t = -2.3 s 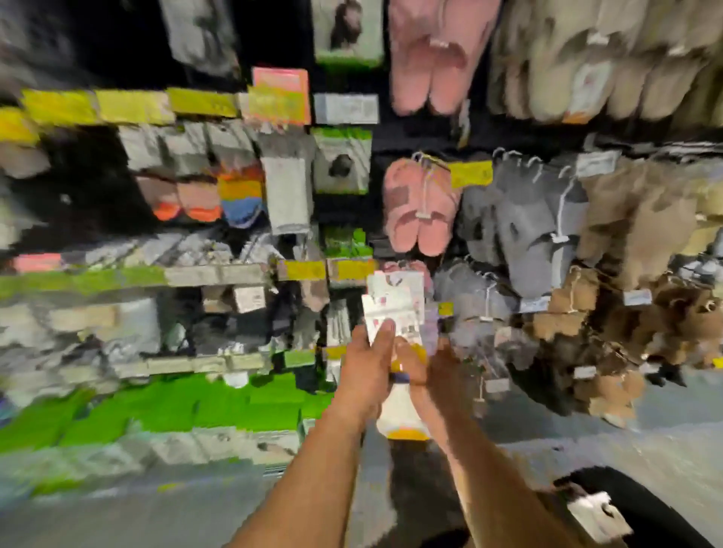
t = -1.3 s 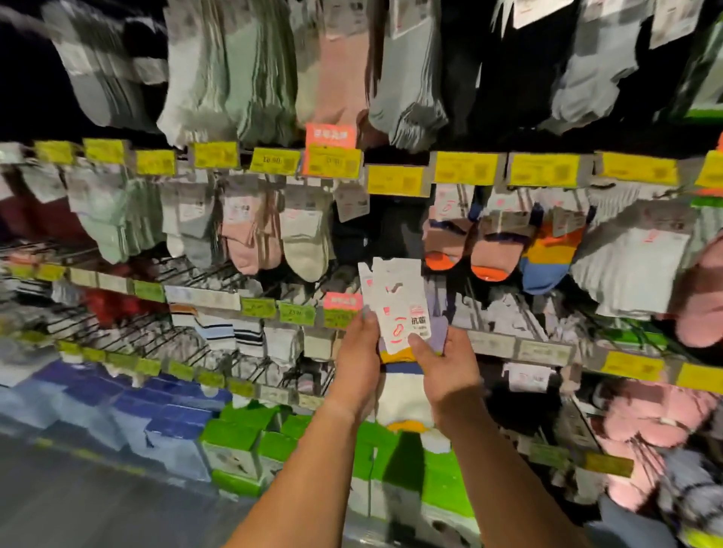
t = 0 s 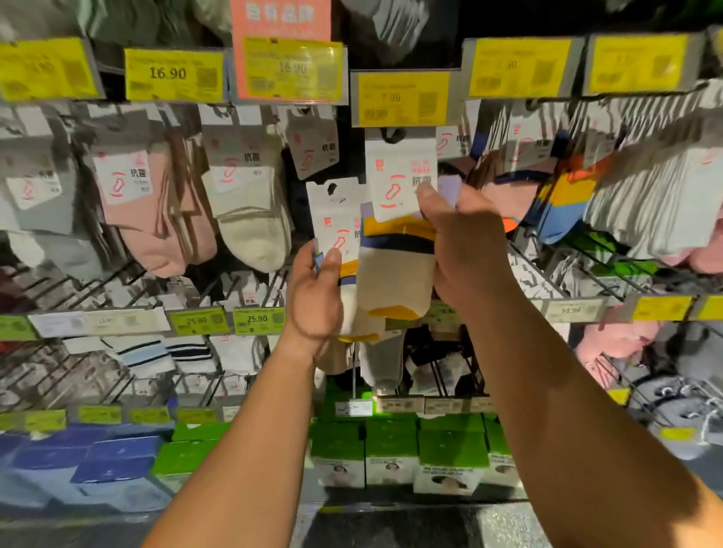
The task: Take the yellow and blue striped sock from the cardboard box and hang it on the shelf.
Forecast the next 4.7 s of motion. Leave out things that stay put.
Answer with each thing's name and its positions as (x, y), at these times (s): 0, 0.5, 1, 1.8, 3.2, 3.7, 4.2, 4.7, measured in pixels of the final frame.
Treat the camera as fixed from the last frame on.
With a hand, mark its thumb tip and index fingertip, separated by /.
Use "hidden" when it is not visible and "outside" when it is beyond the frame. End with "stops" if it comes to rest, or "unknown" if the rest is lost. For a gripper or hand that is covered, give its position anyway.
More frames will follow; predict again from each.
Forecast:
yellow and blue striped sock pair: (399, 232) (389, 195) (383, 190) (376, 159) hidden hidden hidden hidden
yellow and blue striped sock pair: (343, 266) (340, 270) (339, 260) (374, 258) (383, 199) (376, 144) hidden hidden
yellow and blue striped sock pair: hidden hidden hidden (330, 237) (329, 248) (386, 238) (393, 224) (383, 194)
left hand: (336, 249)/(336, 238) (324, 249)/(325, 238) (318, 245)/(315, 235) (321, 234)/(328, 230) (302, 230)/(308, 227) (373, 233)/(379, 230) (380, 204)/(383, 213) (374, 215)/(357, 230)
right hand: (416, 188)/(404, 191) (410, 173)/(407, 157) (404, 166)/(407, 152) (393, 226)/(408, 239) (419, 163)/(435, 143) (404, 224)/(403, 223) (409, 188)/(400, 209) (375, 240)/(388, 225)

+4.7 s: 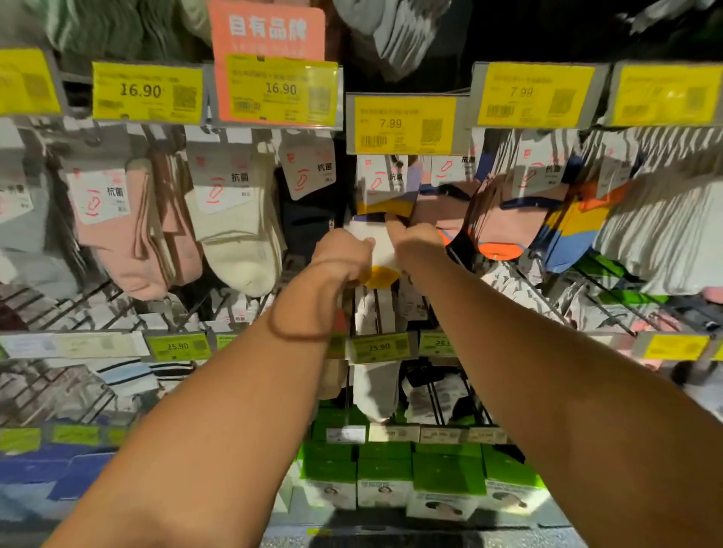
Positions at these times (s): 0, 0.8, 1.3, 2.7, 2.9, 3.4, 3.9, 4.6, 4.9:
left hand: (371, 237)/(354, 252) outside outside outside outside outside outside outside outside/(491, 488)
right hand: (372, 263)/(386, 246) outside unknown

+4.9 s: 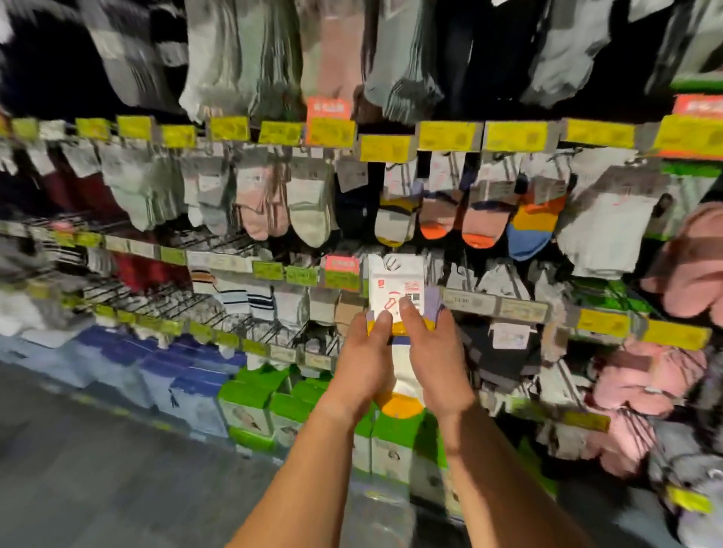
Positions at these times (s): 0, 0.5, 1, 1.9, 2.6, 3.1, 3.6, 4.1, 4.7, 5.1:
yellow and blue striped sock pair: (399, 336) (361, 270) (351, 261) (382, 223) (389, 205) (382, 180) hidden hidden hidden hidden
yellow and blue striped sock pair: hidden hidden hidden (355, 243) (354, 241) (374, 239) (387, 223) (393, 206) hidden hidden
yellow and blue striped sock pair: hidden hidden hidden hidden hidden (350, 225) (347, 230) (350, 231) (381, 214) (381, 215)
left hand: (389, 304)/(386, 307) (360, 250)/(362, 255) (346, 243)/(361, 249) (345, 230)/(352, 224) (346, 225)/(350, 221) (347, 217)/(352, 219) (339, 225)/(345, 222) (343, 224)/(349, 223) (374, 208)/(381, 206) (374, 208)/(382, 209)
right hand: (402, 298)/(412, 303) (366, 257)/(382, 274) (359, 245)/(361, 244) (395, 206)/(399, 220) (411, 200)/(410, 202) (384, 220)/(386, 225) (398, 197)/(401, 206) (408, 204)/(410, 205) (396, 208)/(399, 205) (398, 203)/(398, 203)

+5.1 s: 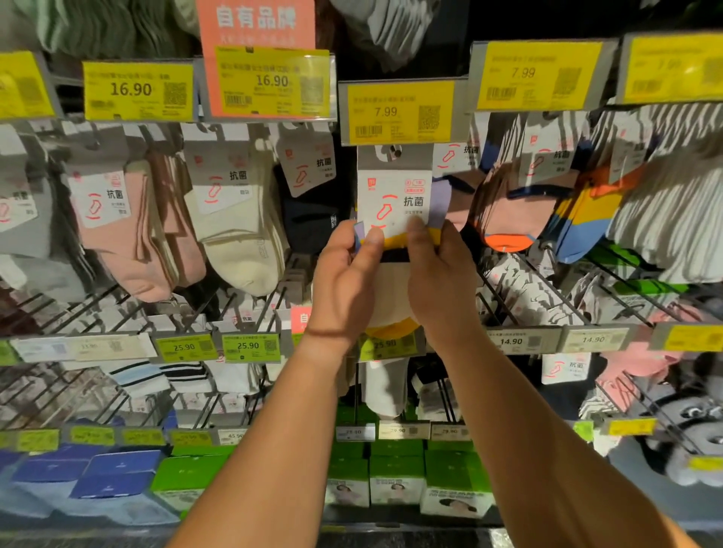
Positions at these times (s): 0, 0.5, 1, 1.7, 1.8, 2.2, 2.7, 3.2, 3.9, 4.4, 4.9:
yellow and blue striped sock pair: (392, 243) (387, 209) stops
left hand: (375, 230)/(386, 228) (387, 233)/(378, 241) (370, 295)/(357, 301) unknown
right hand: (418, 215)/(410, 211) (386, 229)/(397, 233) (399, 275)/(423, 286) unknown

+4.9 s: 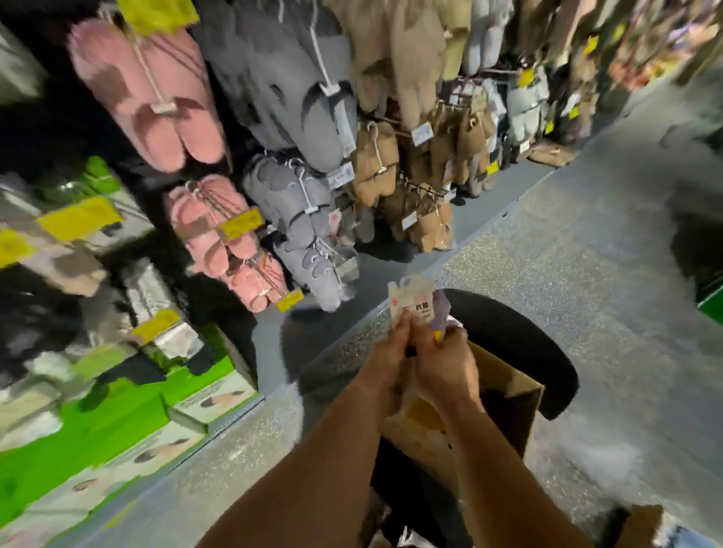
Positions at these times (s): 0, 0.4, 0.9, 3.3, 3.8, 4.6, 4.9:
yellow and blue striped sock pair: (421, 339) (208, 403) outside outside outside outside outside
left hand: (415, 313)/(435, 335) (199, 353)/(241, 349) outside/(42, 391) unknown
right hand: (421, 316)/(437, 328) (205, 369)/(239, 365) outside/(44, 373) outside outside outside outside

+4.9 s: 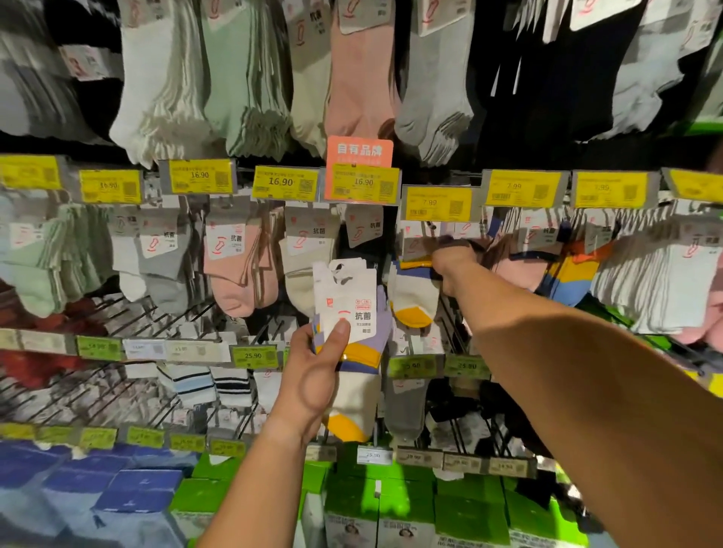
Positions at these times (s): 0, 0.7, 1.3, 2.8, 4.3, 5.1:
yellow and blue striped sock pair: (416, 271) (425, 253) (425, 253) hidden hidden hidden
yellow and blue striped sock pair: (354, 356) (410, 368) (421, 381) (414, 271) hidden hidden
yellow and blue striped sock pair: hidden hidden (375, 346) (362, 349) (433, 294) (421, 265)
left hand: (344, 324)/(336, 317) (383, 325)/(388, 330) (378, 336)/(375, 333) (336, 329)/(335, 323) (358, 313)/(353, 310) (361, 318)/(354, 316)
right hand: (436, 255)/(444, 249) (413, 345)/(432, 345) (429, 345)/(445, 353) (430, 251)/(439, 259) (440, 260)/(458, 260) (436, 251)/(453, 256)

